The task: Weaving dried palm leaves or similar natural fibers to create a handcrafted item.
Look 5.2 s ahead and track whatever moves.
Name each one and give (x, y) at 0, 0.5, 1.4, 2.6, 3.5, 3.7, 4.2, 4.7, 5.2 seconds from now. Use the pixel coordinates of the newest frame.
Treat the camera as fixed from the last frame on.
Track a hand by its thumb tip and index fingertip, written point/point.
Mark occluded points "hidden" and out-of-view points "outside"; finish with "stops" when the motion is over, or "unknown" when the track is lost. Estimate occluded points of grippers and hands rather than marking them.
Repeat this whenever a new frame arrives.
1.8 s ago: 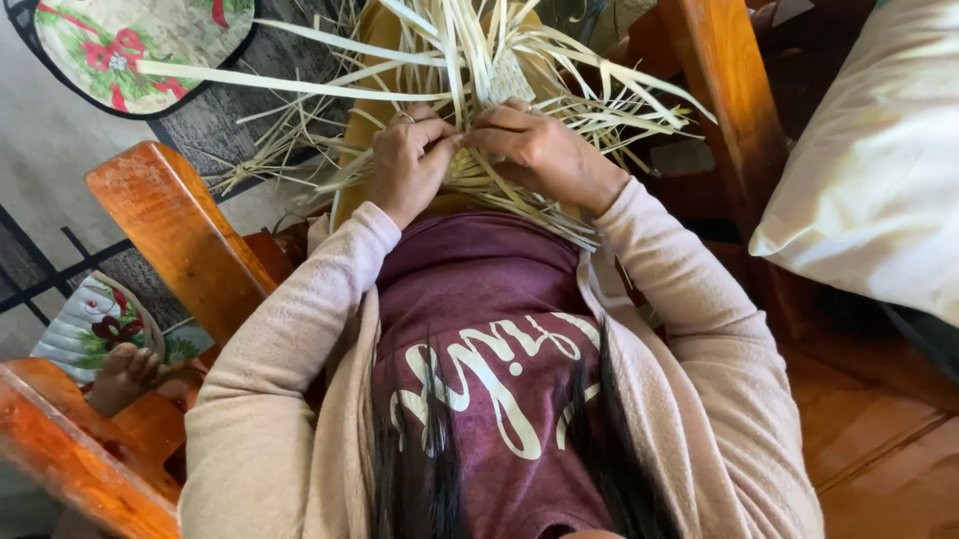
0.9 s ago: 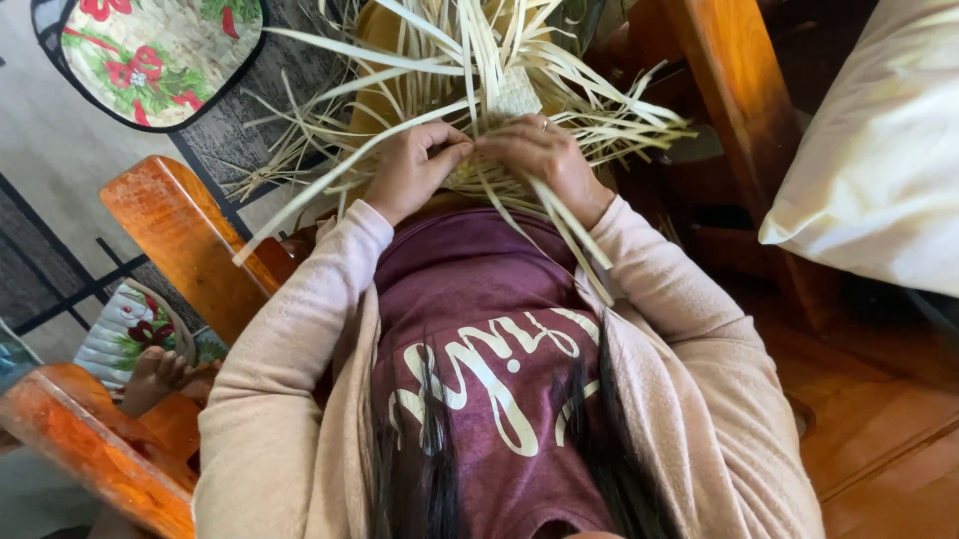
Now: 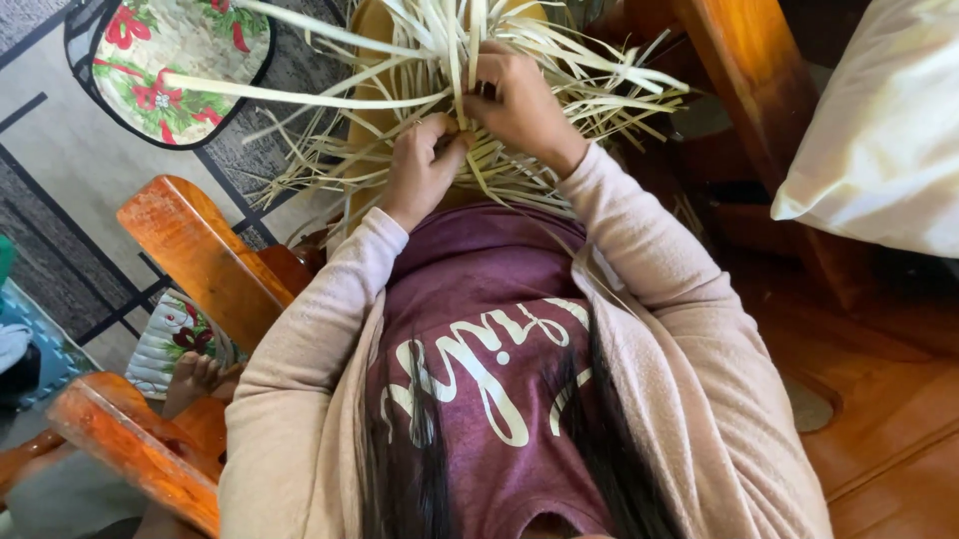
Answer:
woven palm leaf piece with loose strips: (477, 112) (471, 113) (473, 109) (455, 136) (461, 123) (458, 111) (444, 128) (450, 121) (456, 113)
left hand: (471, 137)/(457, 149) (449, 135)/(443, 152) (459, 134)/(451, 153) (467, 146)/(443, 162) (462, 119)/(453, 115) (446, 97)/(443, 118) (271, 81)/(283, 82) (403, 142)/(406, 116) (440, 138)/(421, 128)
right hand: (477, 98)/(472, 105) (470, 170)/(464, 163) (472, 160)/(477, 160) (504, 157)/(481, 137) (462, 141)/(459, 129) (458, 143)/(460, 131) (447, 137)/(455, 129) (444, 157)/(458, 125) (449, 174)/(436, 132)

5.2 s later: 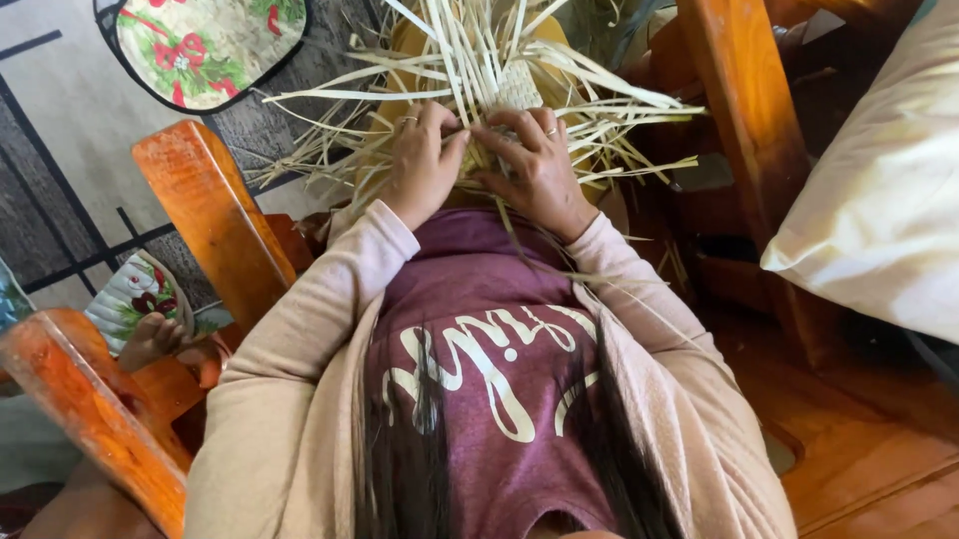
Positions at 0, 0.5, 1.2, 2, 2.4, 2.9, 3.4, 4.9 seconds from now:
woven palm leaf piece with loose strips: (491, 117) (498, 143) (493, 136) (498, 135) (477, 127) (488, 132) (487, 135) (506, 137)
left hand: (469, 139)/(454, 126) (476, 164)/(476, 162) (478, 179)/(472, 167) (475, 151)/(474, 165) (467, 146)/(473, 150) (484, 160)/(481, 164) (484, 155)/(474, 175) (493, 156)/(502, 143)
right hand: (475, 172)/(473, 129) (476, 197)/(493, 184) (484, 165)/(473, 162) (625, 78)/(618, 66) (475, 174)/(464, 146) (488, 130)/(487, 133) (478, 132)/(485, 136) (503, 162)/(498, 148)

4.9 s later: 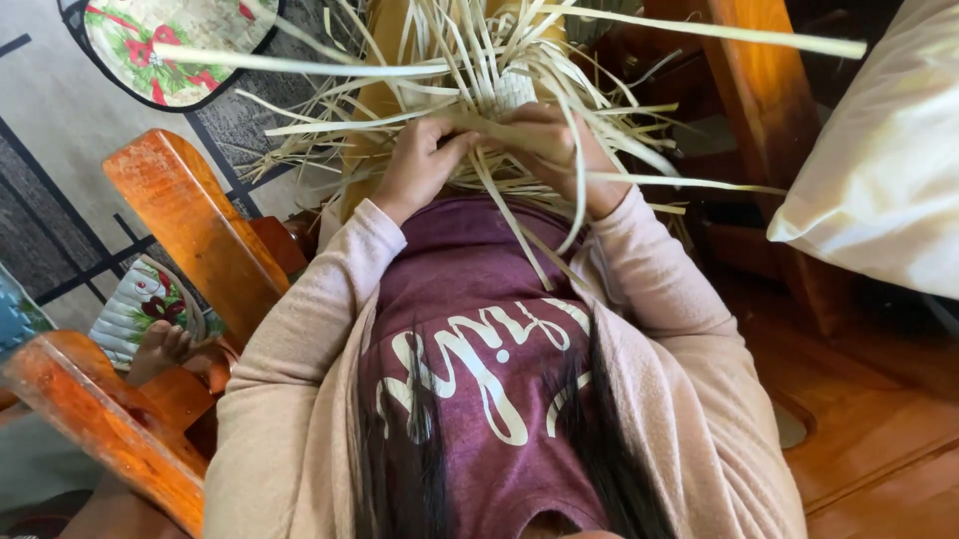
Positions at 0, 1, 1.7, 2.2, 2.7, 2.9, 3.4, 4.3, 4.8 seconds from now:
left hand: (480, 141)/(488, 126) (479, 125)/(463, 140) (465, 116)/(472, 58) outside (470, 120)/(476, 91) (470, 127)/(455, 111) (465, 131)/(470, 134) (466, 141)/(462, 131) (465, 124)/(462, 131)
right hand: (490, 148)/(483, 133) (507, 132)/(490, 156) (493, 125)/(495, 117) (484, 137)/(464, 102) (478, 135)/(460, 107) (481, 138)/(475, 120) (459, 159)/(469, 151) (486, 121)/(487, 120) (487, 116)/(491, 120)

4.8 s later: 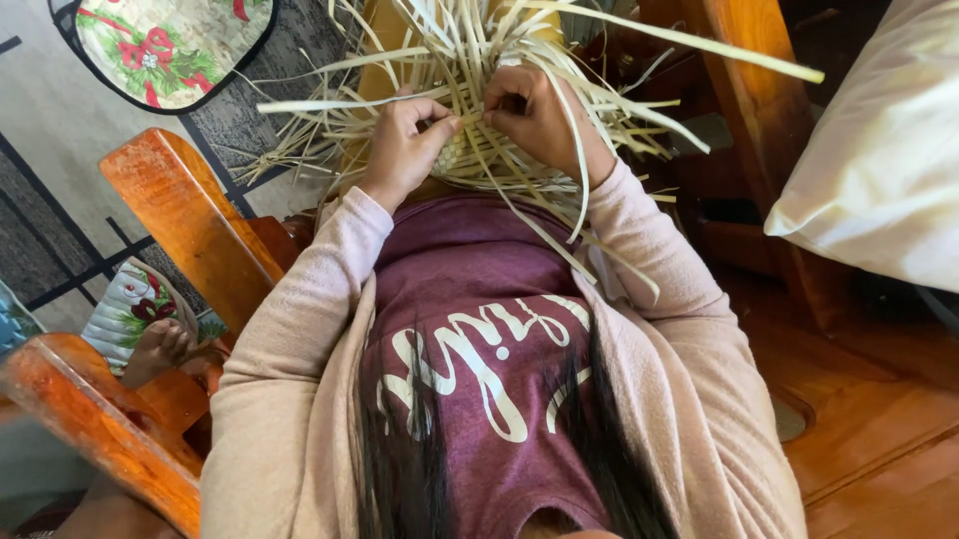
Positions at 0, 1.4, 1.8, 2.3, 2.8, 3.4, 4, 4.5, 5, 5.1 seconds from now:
woven palm leaf piece with loose strips: (477, 123) (486, 123) (487, 125) (489, 126) (503, 119) (491, 107) (496, 113) (482, 122) (485, 118) (497, 121)
left hand: (464, 121)/(461, 128) (469, 131)/(470, 139) (474, 142)/(471, 143) (473, 126)/(470, 133) (500, 129)/(500, 117) (490, 127)/(462, 145) (487, 121)/(486, 100) (469, 37)/(465, 62) (27, 115)/(102, 88) (244, 169)/(301, 210)
right hand: (486, 113)/(490, 116) (487, 135)/(482, 129) (476, 111)/(481, 104) (490, 137)/(488, 139) (504, 105)/(503, 95) (507, 122)/(499, 109) (493, 112)/(500, 109) (478, 166)/(478, 116) (503, 127)/(480, 128) (513, 132)/(482, 136)

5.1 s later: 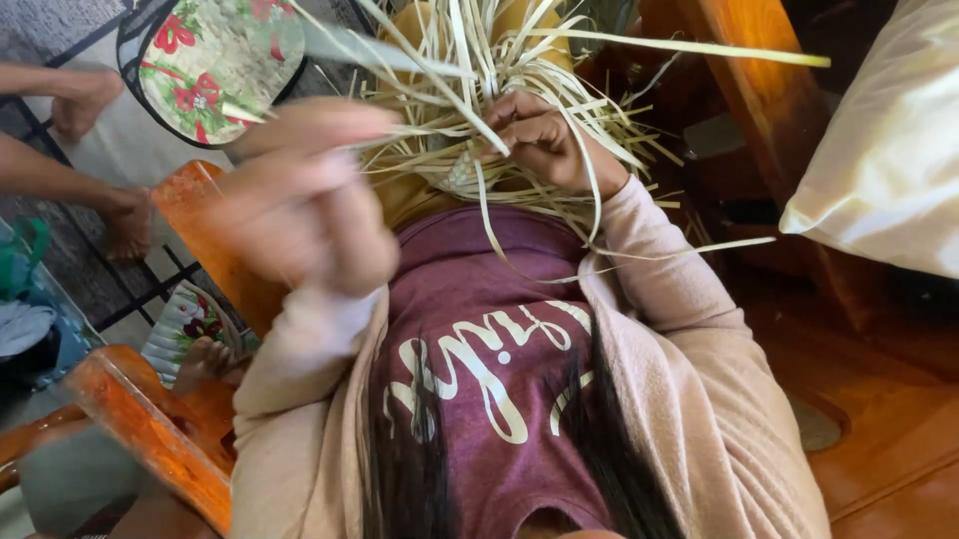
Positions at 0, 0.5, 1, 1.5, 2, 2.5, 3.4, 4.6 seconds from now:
left hand: (247, 195)/(296, 229) (472, 127)/(463, 125) (475, 148)/(478, 150) (479, 153)/(481, 151) (470, 137)/(467, 155) (464, 140)/(469, 153) (485, 145)/(480, 150) (491, 139)/(495, 138)
right hand: (510, 147)/(478, 153) (494, 171)/(502, 168) (482, 176)/(487, 170) (499, 132)/(500, 133) (571, 83)/(567, 84) (486, 159)/(468, 141) (476, 116)/(477, 116) (505, 138)/(494, 142)

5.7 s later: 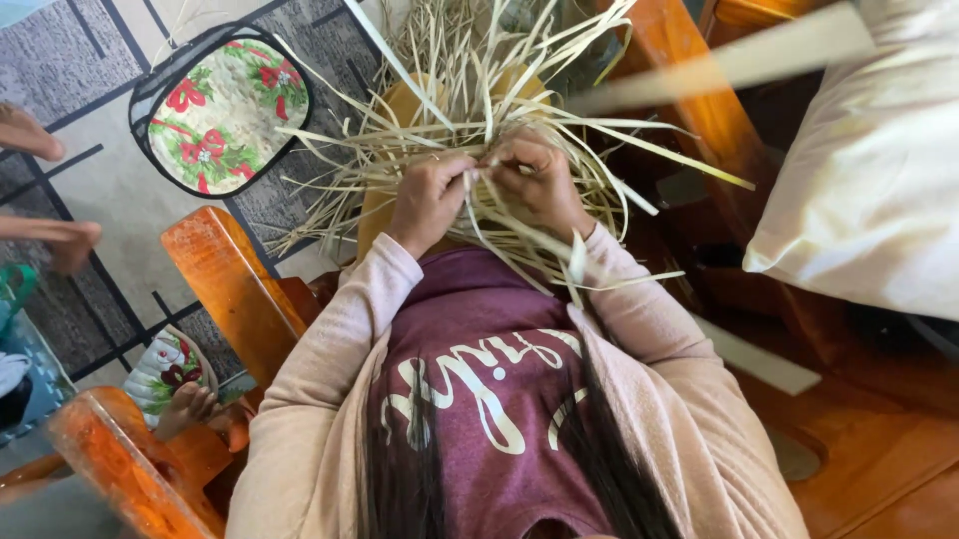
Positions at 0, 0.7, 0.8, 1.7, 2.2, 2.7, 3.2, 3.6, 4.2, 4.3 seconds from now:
woven palm leaf piece with loose strips: (487, 162) (521, 156) (521, 154) (513, 175) (498, 171) (479, 165) (492, 168) (465, 186) (461, 177) (461, 177)
left hand: (477, 175)/(476, 178) (510, 153)/(498, 169) (507, 152)/(497, 167) (493, 166)/(492, 164) (477, 178)/(491, 165) (478, 171)/(477, 167) (477, 154)/(458, 152) (469, 174)/(466, 164) (262, 165)/(236, 176) (298, 162)/(295, 172)
right hand: (485, 171)/(488, 163) (522, 345)/(493, 342) (512, 345)/(486, 341) unknown

